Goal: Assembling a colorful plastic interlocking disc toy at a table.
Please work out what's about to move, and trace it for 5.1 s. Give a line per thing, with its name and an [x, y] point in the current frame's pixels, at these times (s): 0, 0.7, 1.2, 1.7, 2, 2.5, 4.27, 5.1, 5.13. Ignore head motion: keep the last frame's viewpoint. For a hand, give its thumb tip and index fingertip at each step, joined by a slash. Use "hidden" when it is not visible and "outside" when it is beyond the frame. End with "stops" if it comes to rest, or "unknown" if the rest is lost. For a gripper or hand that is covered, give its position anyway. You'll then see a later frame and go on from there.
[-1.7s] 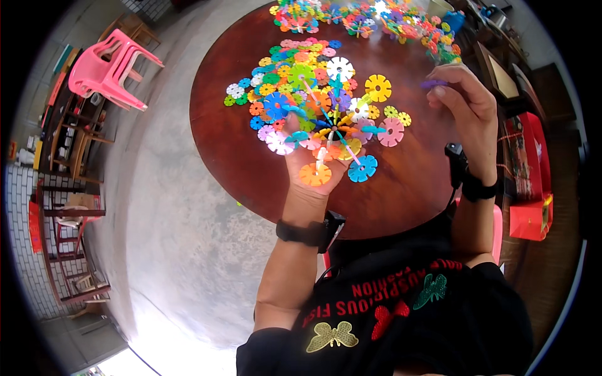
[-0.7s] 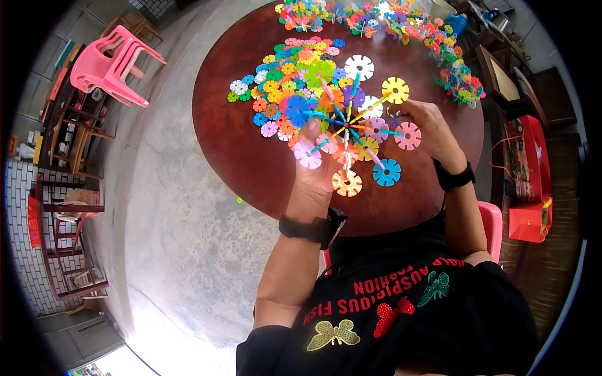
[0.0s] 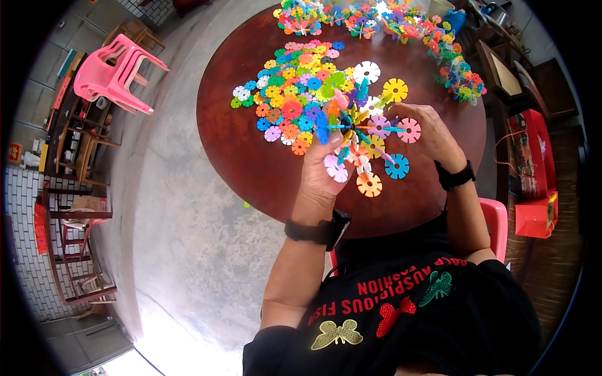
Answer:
multicolored radial disc assembly: [354, 126] [343, 123] [349, 126] [349, 126] [350, 128] [347, 126] [352, 136] [349, 145] [349, 145]
purple plastic disc: [400, 113] [400, 112] hidden hidden hidden [413, 116] [421, 104] [418, 120] [419, 120]
left hand: [332, 134]/[340, 106] [313, 114]/[336, 103] [322, 115]/[339, 108] [319, 124]/[336, 114] [315, 134]/[334, 115] [315, 119]/[336, 103] [315, 108]/[348, 97] [314, 112]/[366, 104] [313, 112]/[366, 105]
right hand: [401, 129]/[391, 107] [409, 115]/[395, 102] [404, 136]/[384, 114] [404, 136]/[382, 109] [405, 129]/[383, 108] [420, 113]/[404, 87] [425, 104]/[423, 98] [424, 120]/[422, 112] [425, 120]/[423, 112]

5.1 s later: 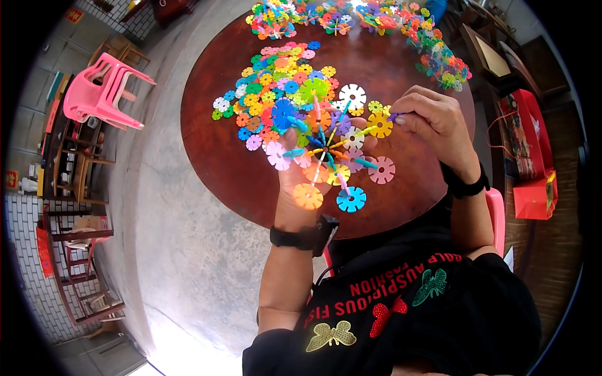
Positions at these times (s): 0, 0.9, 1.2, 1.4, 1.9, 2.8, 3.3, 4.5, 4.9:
multicolored radial disc assembly: [325, 149] [330, 149] [324, 145] [329, 145] [312, 129] [316, 128] [316, 128] [327, 132] [325, 133]
purple plastic disc: [395, 116] [387, 121] [388, 102] [391, 102] [358, 77] [359, 72] [355, 69] [373, 73] [374, 77]
yellow-green plastic disc: [375, 107] [375, 107] [375, 107] [375, 107] [375, 107] [398, 110] [396, 113] [403, 116] [399, 120]
left hand: [284, 121]/[340, 105] [298, 121]/[341, 108] [275, 122]/[331, 96] [286, 121]/[332, 102] [274, 121]/[306, 98] [287, 125]/[310, 97] [284, 124]/[310, 95] [294, 125]/[332, 98] [298, 127]/[332, 101]
right hand: [402, 115]/[399, 107] [398, 119]/[396, 110] [392, 109]/[381, 95] [388, 102]/[380, 101] [385, 91]/[375, 75] [400, 109]/[402, 103] [399, 112]/[402, 105] [406, 119]/[410, 109] [405, 122]/[408, 114]

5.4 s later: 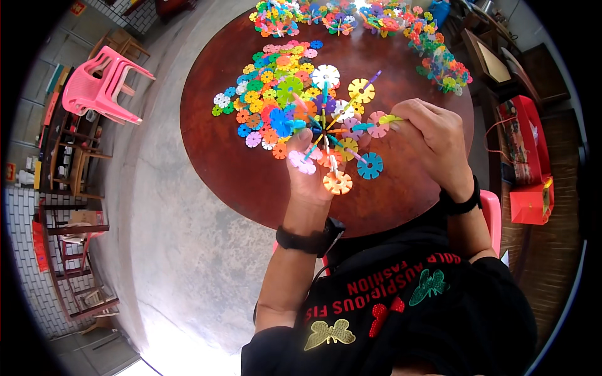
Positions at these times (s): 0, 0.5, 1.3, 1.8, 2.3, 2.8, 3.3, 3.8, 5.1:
multicolored radial disc assembly: [325, 132] [324, 114] [316, 114] [274, 110] [285, 112] [312, 118] [313, 119] [313, 120] [322, 119]
purple plastic disc: [373, 79] [359, 57] [317, 41] [242, 51] [261, 41] [305, 38] [310, 41] [314, 42] [326, 46]
yellow-green plastic disc: [390, 118] [391, 87] [366, 60] [291, 43] [316, 43] [365, 54] [366, 57] [367, 61] [377, 65]
white plastic disc: hidden hidden hidden [338, 107] [348, 107] [403, 103] [402, 107] hidden [401, 114]
left hand: [305, 126]/[331, 102] [281, 126]/[329, 95] [316, 138]/[311, 103] [282, 126]/[298, 113] [296, 131]/[296, 95] [311, 144]/[315, 109] [308, 142]/[316, 128] [316, 135]/[330, 129] [324, 129]/[341, 94]
right hand: [396, 120]/[401, 113] [395, 86]/[392, 82] [409, 125]/[403, 119] [351, 100]/[345, 94] [352, 106]/[350, 98] [408, 104]/[408, 97] [404, 109]/[409, 102] unknown

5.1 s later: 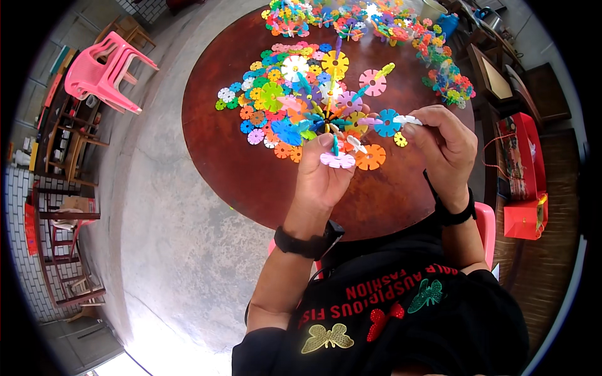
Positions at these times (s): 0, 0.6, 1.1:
multicolored radial disc assembly: [327, 120] [320, 117] [355, 138]
purple plastic disc: [338, 48] [323, 40] [326, 56]
yellow-green plastic disc: [387, 70] [377, 62] [383, 59]
white plastic disc: [406, 120] [398, 113] [423, 100]
left hand: [330, 130]/[348, 97] [322, 132]/[340, 93] [307, 135]/[340, 105]
right hand: [407, 124]/[413, 118] [399, 117]/[397, 110] [419, 102]/[408, 88]

